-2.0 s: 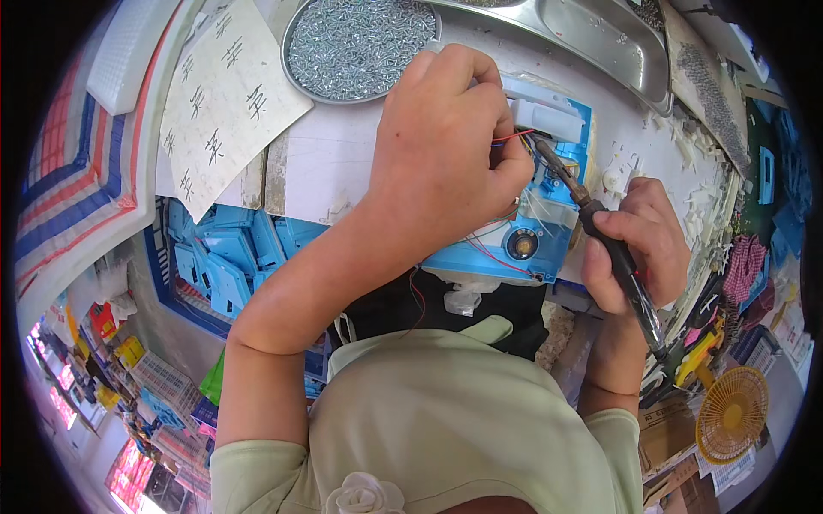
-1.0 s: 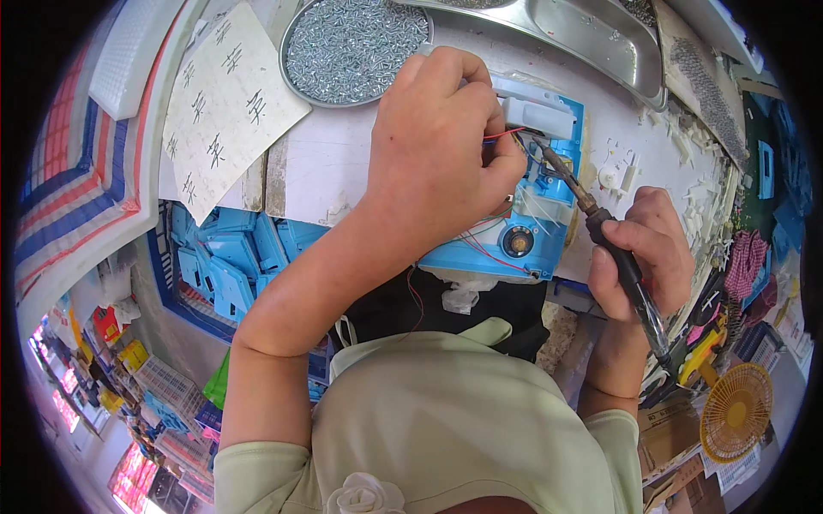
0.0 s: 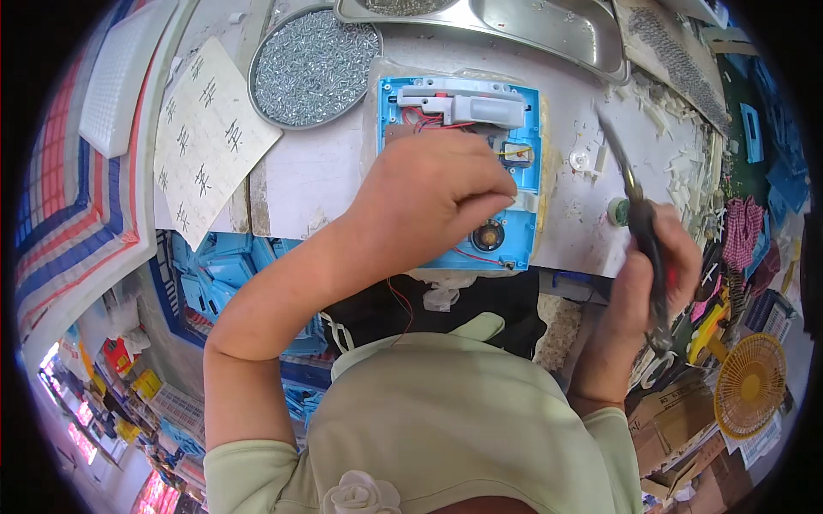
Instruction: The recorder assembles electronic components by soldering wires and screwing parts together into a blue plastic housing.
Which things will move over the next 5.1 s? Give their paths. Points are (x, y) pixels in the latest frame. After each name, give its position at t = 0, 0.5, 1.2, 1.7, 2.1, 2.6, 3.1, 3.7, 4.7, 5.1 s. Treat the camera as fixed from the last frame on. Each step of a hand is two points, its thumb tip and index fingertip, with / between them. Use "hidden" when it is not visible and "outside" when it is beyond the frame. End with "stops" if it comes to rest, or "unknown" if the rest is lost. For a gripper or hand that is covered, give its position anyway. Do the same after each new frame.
black soldering iron: (640, 218) (563, 147) (633, 274) (591, 271) (582, 271) (594, 267) (620, 275) (611, 274) (583, 269) (599, 269)
left hand: (496, 198)/(501, 186) (495, 189)/(491, 178) (475, 218)/(485, 207) (474, 217)/(479, 210) (476, 217)/(480, 208) (474, 217)/(481, 208) (469, 218)/(478, 208) (475, 224)/(487, 214) (475, 220)/(479, 215) (476, 222)/(480, 214)
right hand: (614, 248)/(649, 213) (525, 187)/(549, 133) (635, 301)/(644, 267) (587, 287)/(588, 264) (582, 282)/(578, 257) (595, 283)/(596, 255) (621, 294)/(628, 266) (615, 296)/(620, 266) (581, 283)/(582, 259) (602, 287)/(605, 253)

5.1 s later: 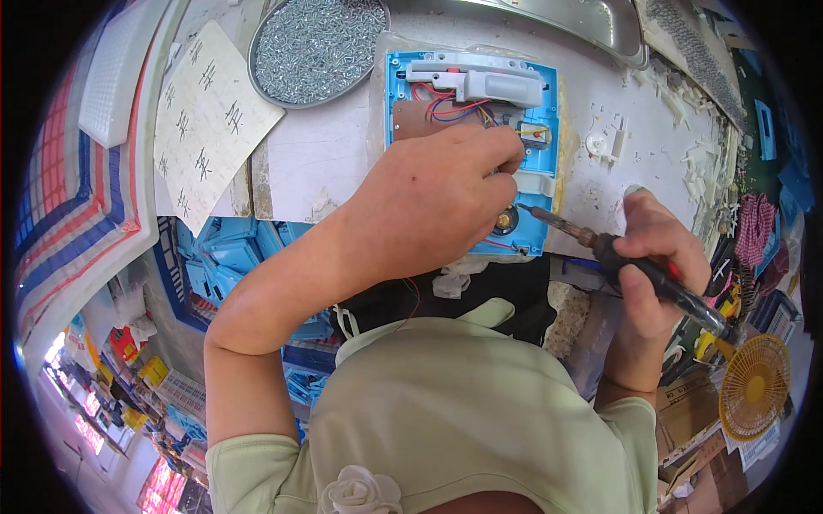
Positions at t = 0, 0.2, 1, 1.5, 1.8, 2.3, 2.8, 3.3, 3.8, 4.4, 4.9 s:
black soldering iron: (624, 260) (673, 279) (744, 338) (749, 302) stops
left hand: (488, 204)/(493, 196) (485, 204)/(490, 196) (467, 202)/(478, 189) (430, 171)/(464, 161) (444, 181)/(477, 177) (471, 161)/(502, 149) (486, 158)/(521, 128) (493, 152)/(525, 104) (499, 138)/(496, 106) (488, 114)/(490, 72) (494, 129)/(497, 80)
right hand: (619, 278)/(623, 242) (678, 298)/(684, 268) (747, 323)/(748, 320) (505, 235)/(531, 221) (500, 233)/(523, 229) (542, 144)/(567, 149) (552, 140)/(565, 153) (546, 141)/(562, 154) (539, 145)/(551, 140) (578, 126)/(586, 103) (754, 125)/(769, 126)

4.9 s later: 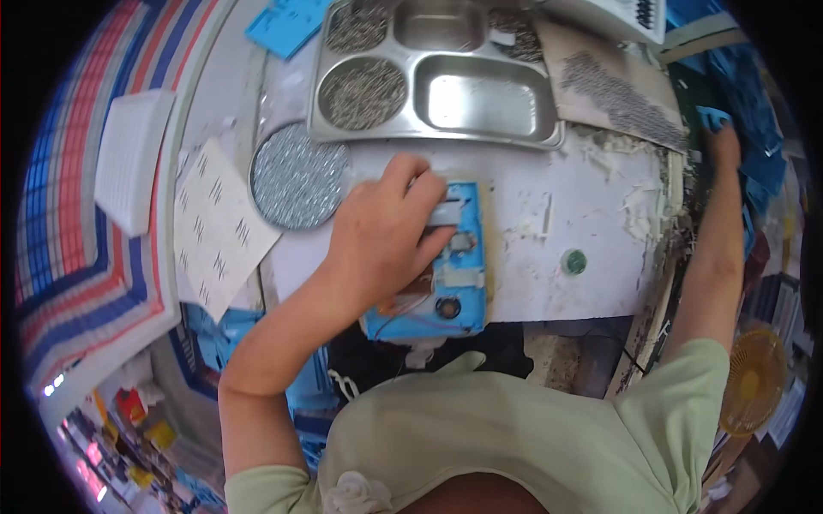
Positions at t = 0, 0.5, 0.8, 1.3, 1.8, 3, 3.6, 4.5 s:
blue plastic housing cover: (723, 128) (716, 201) (361, 149) (443, 259) (440, 260) (420, 257) stops
left hand: (438, 234)/(431, 199) (445, 234)/(445, 182) (399, 229)/(390, 161) (418, 280)/(372, 201) (414, 282)/(366, 208) (398, 277)/(356, 211) (389, 293)/(362, 233) (300, 199)/(296, 196)
right hand: (707, 123)/(722, 116) (769, 267)/(774, 229) (598, 154)/(600, 57) (491, 283)/(521, 220) (491, 278)/(508, 215) (482, 286)/(481, 239) (471, 299)/(472, 245) (490, 285)/(497, 253)

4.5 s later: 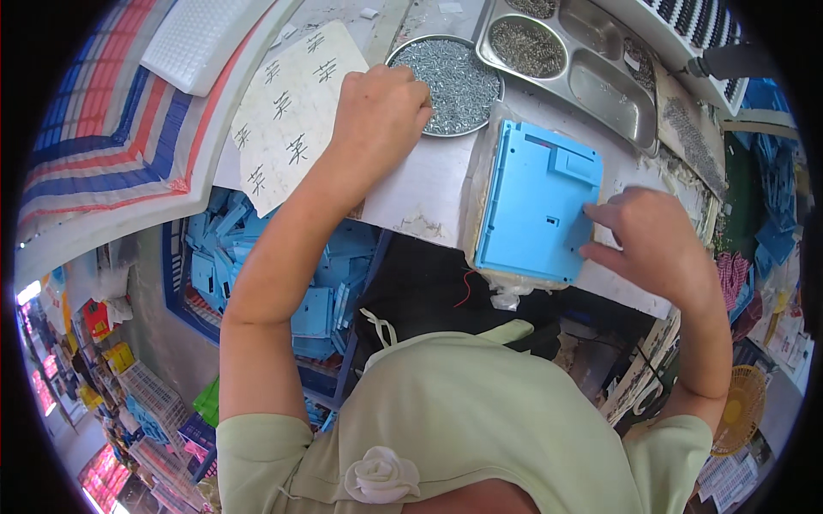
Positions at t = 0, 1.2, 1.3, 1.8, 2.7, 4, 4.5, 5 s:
gray electric screwdriver: (738, 60) (738, 60) (738, 60) (738, 60) hidden hidden (757, 259) (737, 233)
left hand: (424, 107)/(419, 103) (513, 154)/(495, 146) (507, 158)/(488, 146) (417, 90)/(409, 92) (551, 234)/(547, 231) (429, 79)/(425, 75) (540, 213)/(554, 207) (548, 223)/(540, 223)
right hand: (595, 245)/(605, 221) (598, 156)/(599, 150) (602, 153)/(603, 145) (456, 86)/(456, 78) (595, 221)/(599, 216) unknown

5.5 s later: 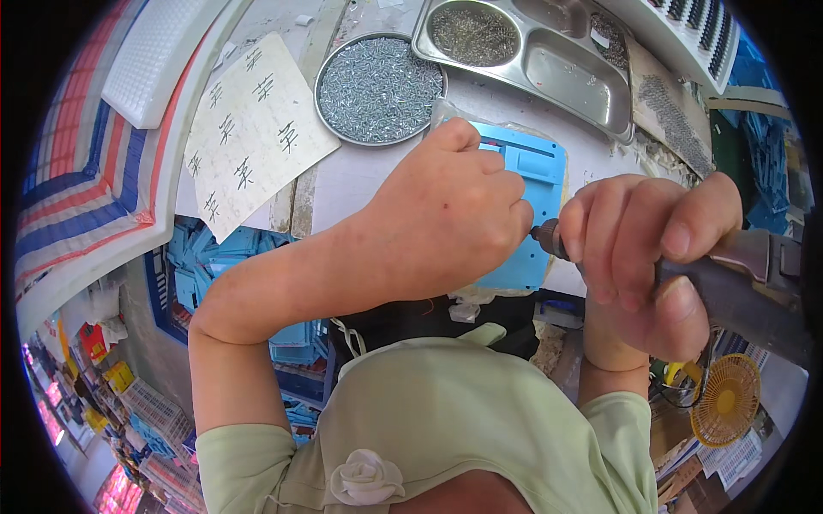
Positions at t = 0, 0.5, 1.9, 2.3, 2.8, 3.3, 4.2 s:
gray electric screwdriver: (701, 272) (700, 322) (654, 302) (631, 311) (658, 274) (704, 164) (664, 245)
left hand: (489, 227)/(492, 219) (369, 81)/(360, 82) (497, 256)/(495, 248) (499, 256)/(496, 248) (499, 260)/(499, 250) (500, 262)/(497, 253) (493, 229)/(500, 216)
right hand: (672, 317)/(686, 230) (672, 357)/(687, 300) (598, 343)/(619, 312) (578, 349)/(601, 321) (604, 288)/(625, 259) (683, 178)/(678, 159) (684, 356)/(684, 273)

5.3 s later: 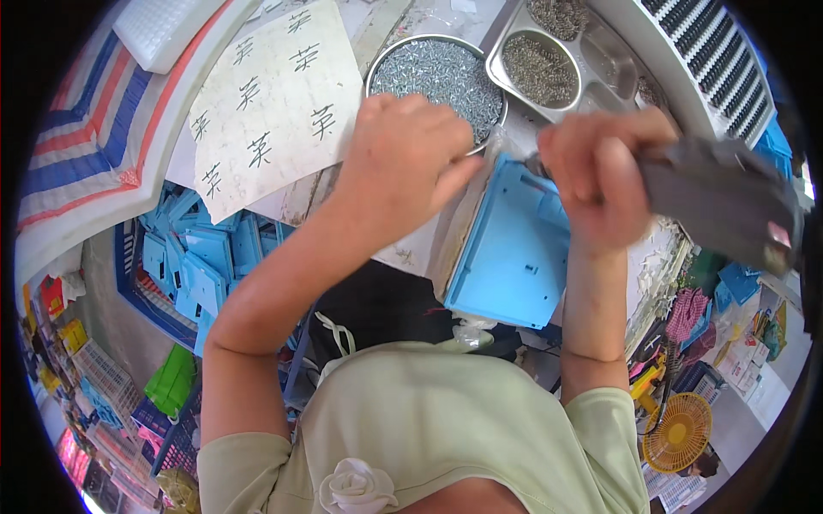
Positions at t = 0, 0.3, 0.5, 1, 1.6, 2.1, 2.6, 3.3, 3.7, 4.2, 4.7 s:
gray electric screwdriver: (675, 184) (663, 238) (674, 263) (672, 332) (605, 363) (623, 398) (606, 417) (654, 391) (665, 257) (691, 342) (698, 354)
left hand: (470, 161)/(456, 156) (466, 191)/(469, 183) (477, 200)/(484, 189) (483, 216)/(488, 212) (437, 105)/(431, 95) (460, 192)/(459, 176) (452, 283)/(477, 270) (438, 257)/(478, 249) (483, 291)/(502, 277) (503, 287)/(534, 268) (500, 281)/(527, 263)
right hand: (612, 152)/(613, 151) (592, 197)/(592, 196) (657, 246)/(635, 210) (679, 366)/(666, 297) (506, 376)/(534, 332) (586, 426)/(609, 367) (581, 466)/(591, 402) (615, 425)/(636, 385) (575, 224)/(577, 195) (685, 339)/(686, 300) (683, 333)/(682, 302)

